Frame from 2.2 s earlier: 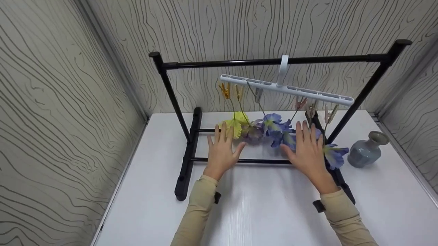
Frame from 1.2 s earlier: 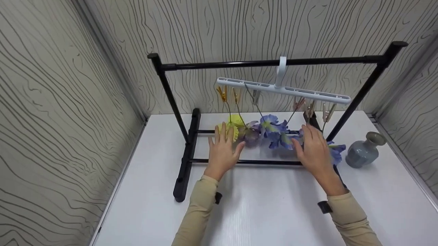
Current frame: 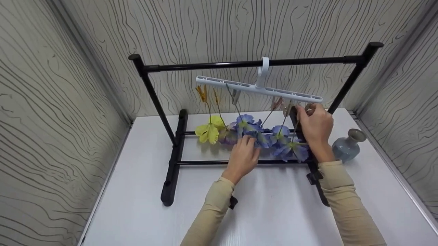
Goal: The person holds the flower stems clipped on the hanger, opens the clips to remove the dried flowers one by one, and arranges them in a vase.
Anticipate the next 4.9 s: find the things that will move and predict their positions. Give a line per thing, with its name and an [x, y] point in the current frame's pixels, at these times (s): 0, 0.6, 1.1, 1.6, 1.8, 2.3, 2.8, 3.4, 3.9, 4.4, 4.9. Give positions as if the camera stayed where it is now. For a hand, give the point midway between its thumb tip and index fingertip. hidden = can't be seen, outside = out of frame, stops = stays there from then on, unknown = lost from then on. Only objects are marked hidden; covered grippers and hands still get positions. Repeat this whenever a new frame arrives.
blue artificial flower: [294, 149] [294, 149] [287, 164] [283, 175] [285, 177] [274, 178] [245, 172] [231, 157] [233, 143] [237, 134] [259, 128]
left hand: [263, 150] [283, 151] [288, 152] [287, 157] [287, 157] [277, 160] [262, 159] [259, 159] [258, 159] [261, 154] [252, 140]
right hand: [308, 114] [307, 119] [304, 120] [301, 120] [297, 120] [305, 118] [297, 122] [274, 155] [272, 168] [272, 168] [289, 162]

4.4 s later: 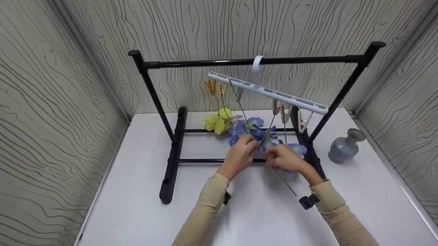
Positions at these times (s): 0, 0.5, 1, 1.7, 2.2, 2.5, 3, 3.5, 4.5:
blue artificial flower: [241, 133] [261, 127] [279, 121] [311, 107] [383, 92] [411, 94] [419, 89] [418, 96] [418, 110]
purple artificial flower: [233, 124] [233, 124] [233, 124] [233, 124] [237, 145] [238, 145] [238, 148] [235, 146] [235, 150]
left hand: [261, 153] [252, 138] [236, 132] [225, 124] [229, 131] [228, 133] [228, 137] [228, 140] [228, 143]
right hand: [271, 167] [288, 161] [303, 158] [314, 149] [351, 131] [369, 131] [387, 124] [405, 128] [385, 134]

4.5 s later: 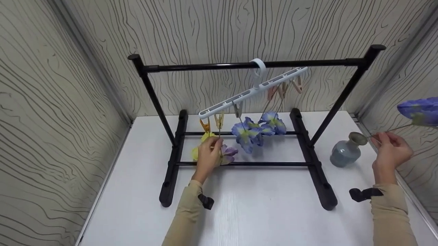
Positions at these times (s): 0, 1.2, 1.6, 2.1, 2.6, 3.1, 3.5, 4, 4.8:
blue artificial flower: [420, 113] [396, 130] stops
purple artificial flower: [228, 154] [223, 169] [222, 172] [221, 174] [219, 182] [220, 187] [221, 188] [218, 197] [176, 186]
left hand: [227, 146] [227, 153] [226, 157] [227, 162] [228, 166] [230, 169] [233, 171] [232, 176] [214, 175]
right hand: [387, 138] [300, 140] [274, 133] [236, 132] [223, 128] [224, 129] [224, 129] [226, 126] [228, 137]

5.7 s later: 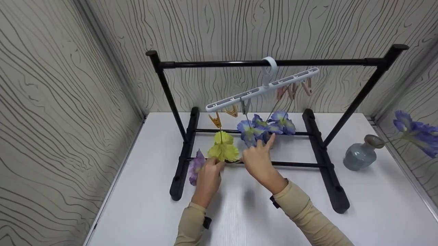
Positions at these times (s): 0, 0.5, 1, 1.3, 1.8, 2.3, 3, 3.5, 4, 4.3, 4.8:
purple artificial flower: [196, 168] [196, 162] [201, 154] [214, 151] [236, 141] [253, 133] [288, 129] [311, 122] [336, 118] [345, 116] [352, 108]
yellow artificial flower: [222, 148] [222, 148] [222, 148] [222, 148] [222, 148] [222, 148] [222, 148] [219, 155] [216, 162] [217, 166] [235, 180]
left hand: [226, 171] [226, 171] [226, 172] [230, 172] [217, 145] [215, 132] [224, 127] [225, 131] [222, 137] [223, 139] [218, 144]
right hand: [250, 167] [239, 174] [235, 179] [235, 184] [250, 181] [266, 172] [287, 163] [303, 157] [322, 151] [327, 149] [335, 141]

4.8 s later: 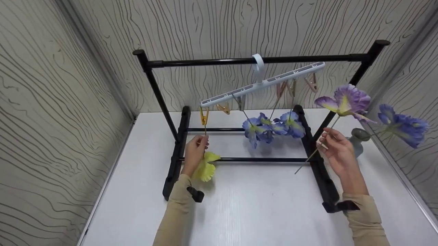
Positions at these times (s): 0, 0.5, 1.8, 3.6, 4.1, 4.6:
purple artificial flower: [346, 103] [361, 98] [372, 105] hidden hidden [389, 136]
left hand: [213, 144] [212, 149] [214, 151] stops
right hand: [330, 138] [353, 132] [386, 132] unknown

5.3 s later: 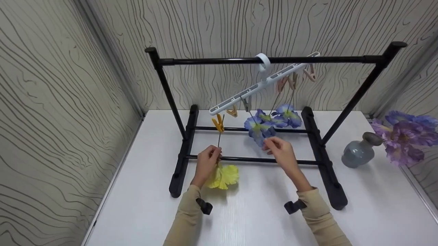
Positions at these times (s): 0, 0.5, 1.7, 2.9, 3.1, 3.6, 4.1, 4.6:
yellow artificial flower: [223, 176] [227, 182] [230, 195] [185, 198] [185, 196] [185, 187] [187, 167] [203, 159]
left hand: [227, 157] [231, 160] [234, 170] [214, 179] [218, 180] [224, 180] [227, 174] [230, 176]
right hand: [269, 147] [229, 135] [226, 131] [230, 157] [236, 169] [247, 178] [239, 180] [236, 185]

